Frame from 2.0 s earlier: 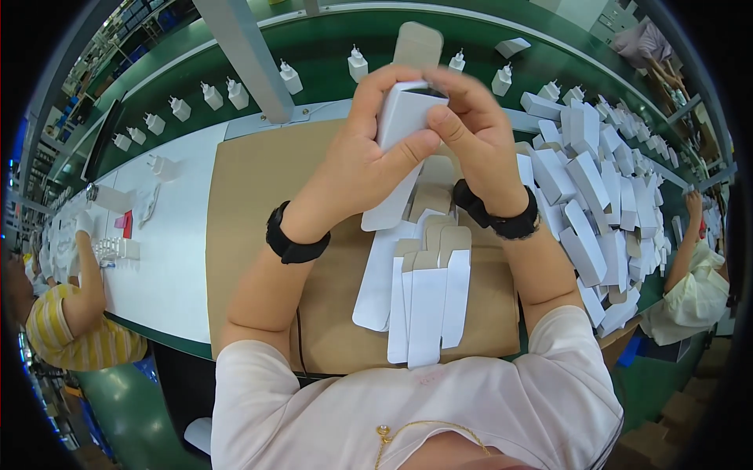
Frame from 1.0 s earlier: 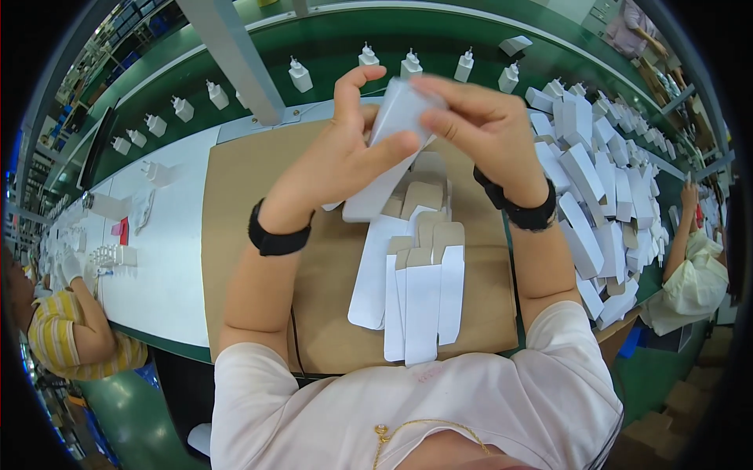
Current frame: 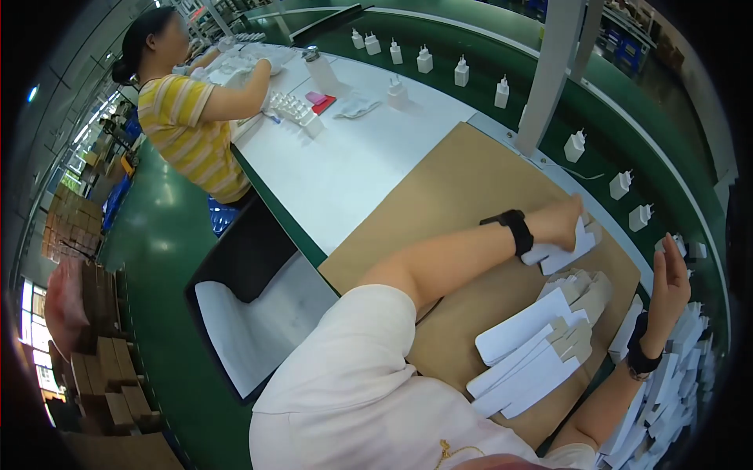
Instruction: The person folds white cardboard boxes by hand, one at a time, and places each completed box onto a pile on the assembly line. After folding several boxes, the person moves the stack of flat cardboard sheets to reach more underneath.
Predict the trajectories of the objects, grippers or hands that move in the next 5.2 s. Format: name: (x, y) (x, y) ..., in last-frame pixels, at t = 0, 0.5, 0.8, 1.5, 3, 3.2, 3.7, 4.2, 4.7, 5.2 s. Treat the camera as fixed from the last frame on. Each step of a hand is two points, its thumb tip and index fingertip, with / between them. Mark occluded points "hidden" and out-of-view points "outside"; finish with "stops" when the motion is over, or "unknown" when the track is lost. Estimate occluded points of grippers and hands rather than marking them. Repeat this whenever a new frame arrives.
white cardboard box: (565, 244) (635, 236) (633, 253) (601, 267) hidden hidden hidden hidden hidden hidden
white cardboard box: (545, 369) (545, 369) (545, 369) (545, 369) (545, 369) (543, 372) (630, 288) (643, 233) (631, 254) (622, 261)
left hand: (574, 254)/(578, 214) (620, 251)/(620, 241) (624, 272)/(640, 229) (631, 252)/(621, 214) (585, 294)/(569, 267) (587, 298)/(576, 275) (626, 292)/(626, 290) (631, 273)/(626, 204) (615, 307)/(626, 205) (628, 251)/(624, 205)
right hand: (661, 254)/(669, 236) (633, 246)/(645, 223) (631, 264)/(639, 266) (642, 260)/(638, 239) (603, 327)/(623, 295) (570, 361)/(592, 336) (652, 268)/(667, 255) (620, 243)/(634, 227) (628, 250)/(623, 260) (643, 243)/(632, 237)

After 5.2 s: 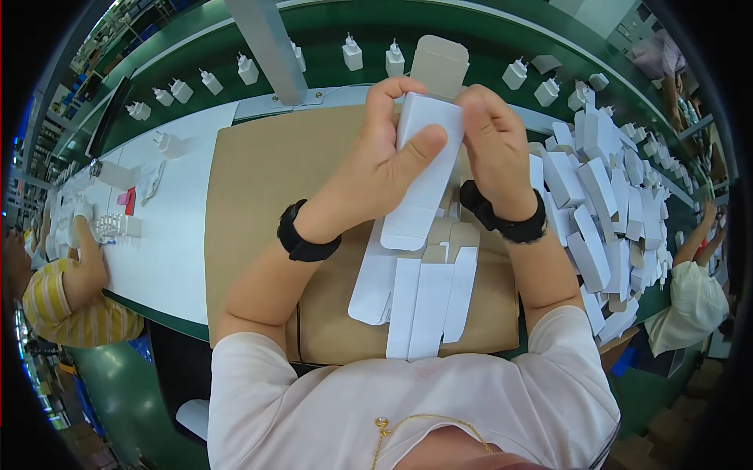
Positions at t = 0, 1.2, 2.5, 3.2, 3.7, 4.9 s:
white cardboard box: (421, 164) (525, 45) hidden hidden hidden hidden
stack of flat white cardboard sheets: (431, 294) (431, 294) (413, 281) (396, 248) (396, 255) (362, 261)
left hand: (441, 134)/(413, 84) (389, 103)/(358, 58) (400, 237)/(386, 232) (382, 208)/(360, 178) (404, 235)/(366, 208) (392, 139)/(359, 132)
right hand: (460, 109)/(445, 110) (553, 59)/(564, 32) (594, 469)/(584, 457) (490, 401)/(501, 376) (473, 229)/(489, 198) (398, 138)/(422, 111)

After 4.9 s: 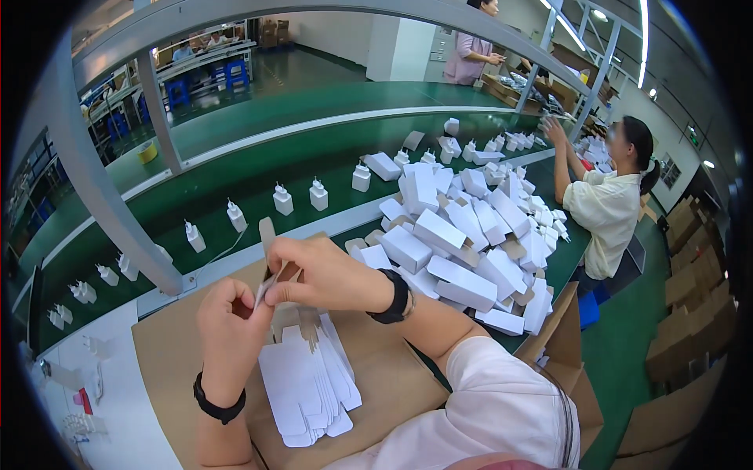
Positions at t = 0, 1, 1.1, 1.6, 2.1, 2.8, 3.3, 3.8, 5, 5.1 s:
white cardboard box: (268, 268) (281, 304) (274, 305) (268, 305) (298, 181) (338, 182) stops
white cardboard box: hidden hidden hidden hidden (277, 385) (267, 313) (256, 316) (245, 279) (267, 317) (260, 318)
left hand: (269, 300)/(246, 304) (262, 276)/(245, 250) (254, 277)/(236, 251) (277, 303)/(230, 247) (263, 303)/(222, 265) (242, 289)/(237, 298) (243, 294)/(228, 282) (288, 312)/(223, 254) (275, 318)/(222, 265) (270, 310)/(218, 264)
right hand: (271, 300)/(278, 272) (268, 244)/(268, 260) (263, 248)/(253, 254) (275, 256)/(253, 242) (310, 188)/(309, 149) (268, 306)/(249, 280) (254, 323)/(268, 291) (260, 296)/(263, 275) (270, 269)/(246, 250) (263, 280)/(244, 261)

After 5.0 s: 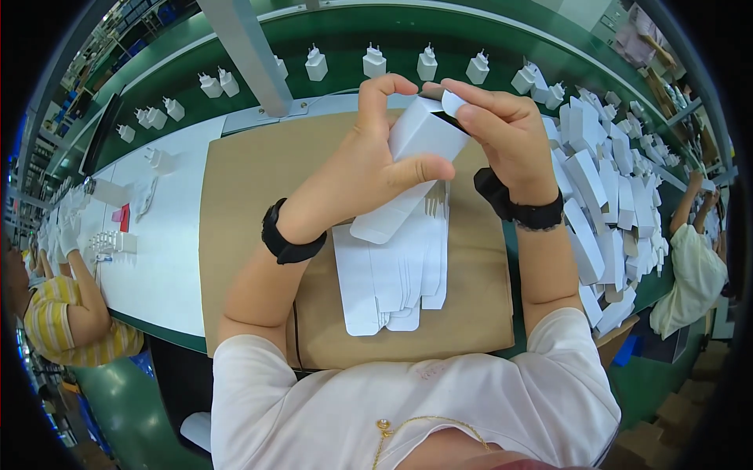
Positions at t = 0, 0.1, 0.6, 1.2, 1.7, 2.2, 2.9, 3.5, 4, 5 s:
white cardboard box: (409, 167) (401, 165) (510, 54) (521, 44) stops
white cardboard box: (356, 282) (356, 282) (356, 282) (349, 268) (405, 192) (453, 136) (390, 200) (386, 195) (434, 52) (434, 52)
white cardboard box: hidden hidden hidden hidden hidden hidden hidden (346, 300) (346, 300) (392, 158)
white cardboard box: hidden hidden hidden hidden hidden hidden hidden hidden (363, 239) (325, 280)
left hand: (453, 168)/(401, 90) (451, 157)/(395, 87) (410, 162)/(352, 93) (341, 199)/(337, 158) (392, 139)/(378, 96) (401, 170)/(387, 134) (411, 156)/(375, 110) (421, 174)/(374, 97) (360, 225)/(347, 197) (402, 142)/(392, 137)
right hand: (461, 117)/(439, 87) (455, 123)/(431, 96) (540, 64)/(553, 36) (428, 187)/(413, 154) (433, 142)/(444, 88) (406, 168)/(438, 138) (436, 141)/(417, 111) (430, 151)/(407, 128) (523, 54)/(533, 39) (434, 104)/(444, 61)

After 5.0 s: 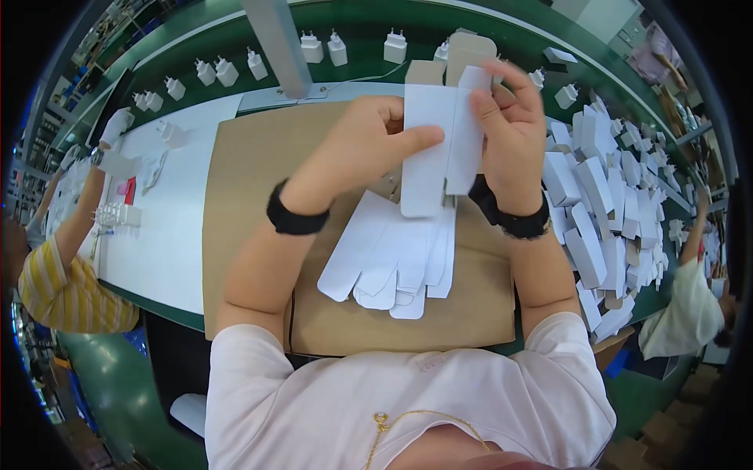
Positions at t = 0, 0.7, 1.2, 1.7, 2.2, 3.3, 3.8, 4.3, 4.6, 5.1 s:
white cardboard box: (442, 132) (434, 141) (421, 155) (430, 152) (581, 101) (581, 101) (581, 101) hidden hidden hidden
white cardboard box: (353, 247) (353, 247) (353, 247) (353, 247) (360, 244) (426, 140) (421, 141) (415, 169) (403, 169) (512, 64)
left hand: (441, 123)/(428, 119) (453, 128)/(424, 72) (450, 140)/(418, 82) (456, 144)/(416, 75) (375, 216)/(390, 172) (471, 184)/(434, 102) (462, 155)/(404, 57) (428, 128)/(407, 80) (444, 152)/(406, 86) (434, 160)/(396, 89)
right hand: (474, 93)/(486, 55) (466, 95)/(461, 87) (468, 110)/(450, 92) (472, 121)/(443, 100) (604, 79)/(614, 69) (450, 115)/(454, 77) (472, 104)/(466, 99) (481, 120)/(453, 93) (458, 123)/(437, 95) (552, 76)/(565, 47)

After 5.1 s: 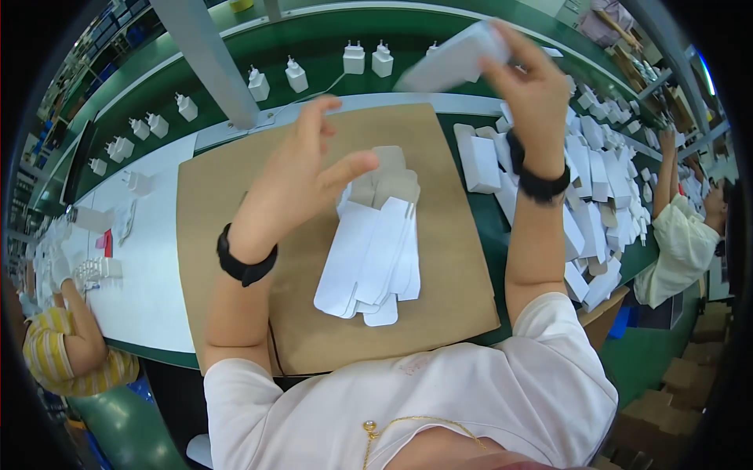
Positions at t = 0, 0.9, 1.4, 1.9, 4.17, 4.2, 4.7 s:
white cardboard box: (453, 59) (526, 51) stops
white cardboard box: (359, 253) (354, 215) (345, 212) (363, 116) (298, 198) stops
left hand: (378, 166)/(335, 105) (330, 188)/(332, 179) (321, 169)/(309, 179) (386, 180)/(344, 90) (341, 175)/(303, 95) (341, 168)/(302, 95) (342, 180)/(304, 92)
right hand: (484, 60)/(492, 28) (415, 162)/(415, 132) (392, 169)/(388, 134) (373, 139)/(389, 123) (341, 128)/(326, 115) (340, 128)/(323, 116) (349, 125)/(331, 112)

